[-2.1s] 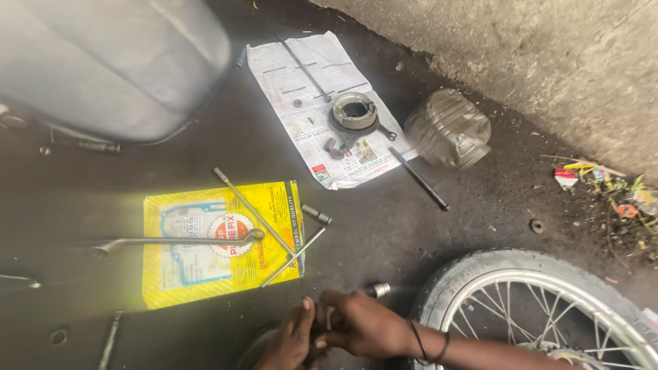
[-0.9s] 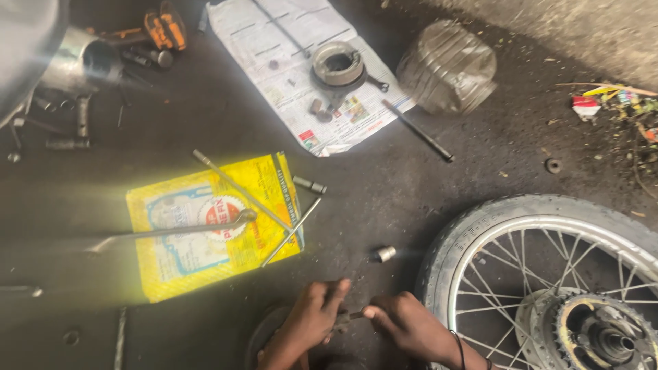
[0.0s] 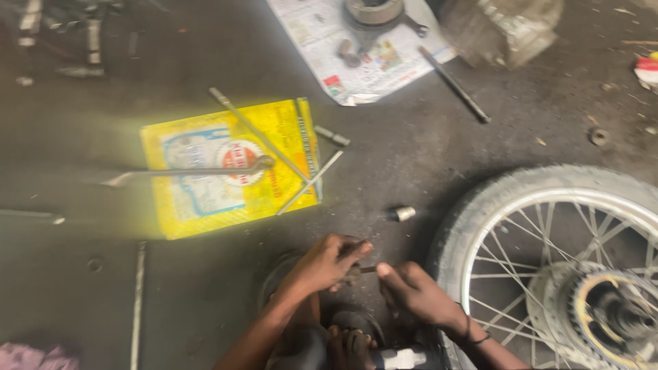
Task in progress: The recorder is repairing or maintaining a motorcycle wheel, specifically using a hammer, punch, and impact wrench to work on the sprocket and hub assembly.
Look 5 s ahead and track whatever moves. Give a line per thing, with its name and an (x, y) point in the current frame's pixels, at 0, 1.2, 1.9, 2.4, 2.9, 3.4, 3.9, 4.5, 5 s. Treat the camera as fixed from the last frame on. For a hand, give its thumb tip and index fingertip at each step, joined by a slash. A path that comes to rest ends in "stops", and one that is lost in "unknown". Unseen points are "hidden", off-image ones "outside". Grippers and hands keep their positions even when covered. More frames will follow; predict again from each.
spoked motorcycle wheel with sprocket: (581, 303) (581, 303) (581, 303) (596, 317) (579, 316) (557, 297) (561, 305) (556, 302) (559, 313)
hammer with metal pipe handle: (409, 359) (409, 359) outside outside outside outside outside stops
small dark metal tool with thin shaft: (358, 271) (408, 257) (326, 205) (384, 153) stops
left hand: (371, 247)/(369, 254) (396, 271)/(377, 270) (330, 224)/(324, 211) (416, 335)/(491, 328) (415, 321)/(482, 325) (396, 301)/(462, 305) (407, 289)/(464, 301) (409, 283)/(463, 295) (412, 337)/(468, 339)
right hand: (380, 269)/(391, 300) (421, 293)/(435, 296) outside outside outside outside outside (438, 292)/(451, 288) outside

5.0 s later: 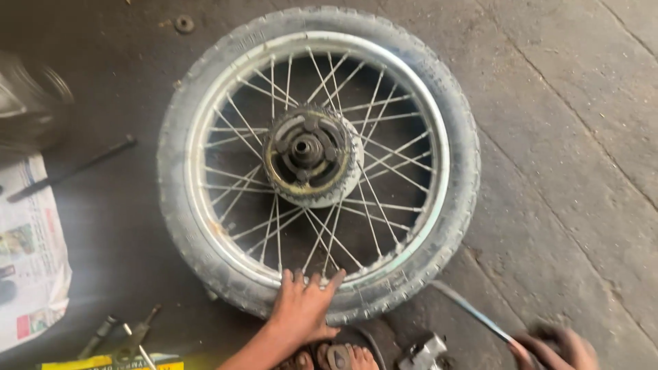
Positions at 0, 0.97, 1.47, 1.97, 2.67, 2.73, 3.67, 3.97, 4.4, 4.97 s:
spoked motorcycle wheel with sprocket: (319, 164) (294, 178) stops
hammer with metal pipe handle: (427, 356) (427, 356) hidden hidden (336, 155) (329, 148) (314, 175) (328, 176) (324, 164) (329, 164)
dark steel punch: (478, 313) (268, 174) (280, 165) (282, 164) (294, 172) (292, 171) (295, 180) stops
left hand: (336, 337)/(340, 267) (266, 173)/(272, 162) (289, 182)/(291, 169) (290, 181)/(291, 169) (298, 182)/(298, 171) (297, 183)/(296, 172) (297, 187)/(296, 176) (295, 185)/(295, 171) (295, 187)/(296, 175) (294, 191)/(292, 177)

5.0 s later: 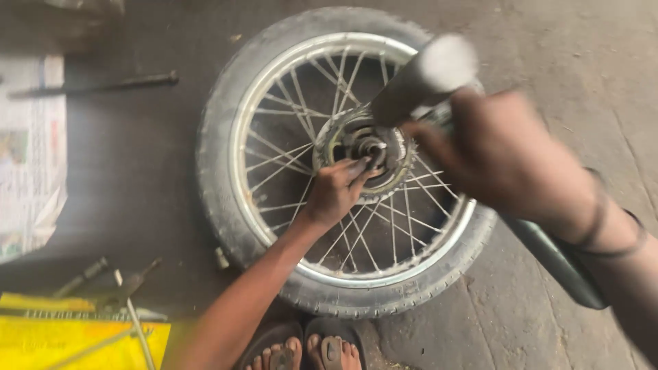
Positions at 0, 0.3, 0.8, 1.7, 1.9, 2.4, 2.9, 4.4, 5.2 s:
hammer with metal pipe handle: (481, 154) (479, 175) (465, 195) (471, 260) (465, 259) (458, 263) (439, 247) (384, 248) (463, 146)
dark steel punch: (374, 159) (373, 159) (360, 150) (335, 133) (338, 140) (338, 147) (351, 161) (343, 124) (355, 112)
left hand: (372, 172)/(374, 158) (372, 171)/(372, 158) (379, 180)/(382, 167) (345, 138)/(353, 127) (350, 143)/(354, 129) (345, 151)/(353, 134) (347, 155)/(358, 141) (351, 131)/(355, 123) (358, 125)/(362, 114)
right hand: (413, 138)/(430, 132) (406, 147)/(429, 148) (395, 166)/(417, 171) (449, 234)/(461, 260) (443, 232)/(456, 257) (434, 236)/(448, 263) (411, 249)/(419, 228) (375, 259)/(379, 223) (420, 134)/(431, 116)

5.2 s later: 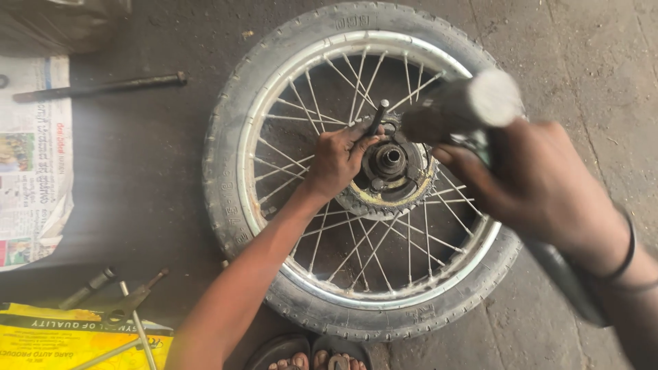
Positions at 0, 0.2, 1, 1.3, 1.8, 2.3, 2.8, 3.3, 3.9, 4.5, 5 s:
hammer with metal pipe handle: (502, 175) (489, 120) (437, 136) (404, 129) (578, 258) (539, 285) (518, 269) (552, 216) (544, 161) (520, 168) (530, 268)
dark steel punch: (375, 121) (378, 119) (362, 142) (352, 140) (350, 100) (388, 89) (394, 114) (428, 128) (424, 124) (418, 122) (391, 107)
left hand: (378, 136)/(383, 124) (377, 134)/(382, 122) (375, 139)/(380, 126) (374, 142)/(377, 131) (369, 116)/(375, 111) (403, 118)/(401, 112) (403, 126)/(395, 124) (411, 132)/(408, 121) (410, 133)/(408, 120) (411, 133)/(407, 121) (402, 116)/(395, 117)
right hand: (450, 158)/(464, 135) (426, 101)/(456, 101) (391, 125)/(417, 106) (379, 140)/(407, 132) (548, 232)/(545, 239) (517, 253)/(521, 278) (492, 238)/(495, 257) (518, 180)/(520, 191) (513, 125)/(523, 136) (500, 126)/(510, 136) (511, 223)/(509, 236)

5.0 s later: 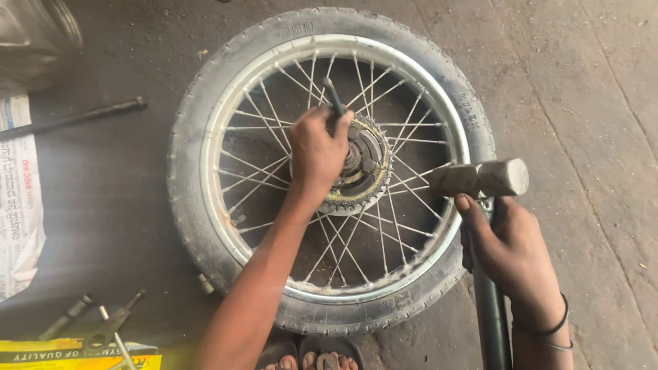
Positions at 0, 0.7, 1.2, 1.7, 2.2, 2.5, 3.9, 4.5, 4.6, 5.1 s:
hammer with metal pipe handle: (485, 242) (458, 229) (462, 201) (455, 150) (483, 277) (478, 287) (517, 119) (507, 147) (521, 132) (491, 174)
dark steel punch: (336, 103) (327, 105) (360, 112) (367, 108) (357, 122) (360, 117) (390, 128) (389, 142) (388, 137) (386, 144)
left hand: (347, 110)/(343, 112) (343, 114)/(337, 114) (357, 123)/(350, 115) (360, 121)/(355, 112) (372, 139)/(360, 139) (373, 135)/(368, 129) (386, 154)/(386, 145) (390, 161)/(388, 152) (387, 160)/(387, 152) (385, 167)/(385, 160)
right hand: (461, 200)/(464, 214) (432, 195)/(442, 215) (436, 172)/(440, 181) (421, 112)/(440, 123) (462, 242)/(470, 259) (456, 253)/(466, 273) (457, 73)/(463, 84) (450, 104)/(473, 126) (468, 89)/(480, 106) (446, 128)/(461, 117)

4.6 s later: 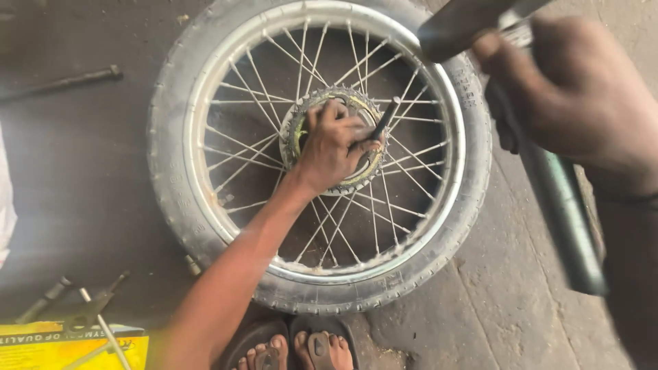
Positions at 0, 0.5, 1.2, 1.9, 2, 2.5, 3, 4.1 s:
hammer with metal pipe handle: (526, 118) (492, 163) (505, 179) (497, 188) (453, 210) (495, 268) (496, 269) (474, 255)
dark steel punch: (382, 122) (380, 130) (376, 141) (374, 151) (370, 145) (345, 116) (267, 157) outside
left hand: (381, 147)/(381, 139) (379, 154)/(379, 147) (376, 160)/(377, 151) (374, 166)/(379, 153) (375, 170)/(383, 159) (352, 138)/(354, 125) (291, 171)/(294, 160) outside
right hand: (471, 71)/(482, 90) (446, 113)/(461, 101) (447, 118)/(450, 117) (433, 149)/(446, 152) (402, 169)/(418, 176) (468, 242)/(474, 253) (483, 237)/(502, 239) (397, 196)/(413, 182)

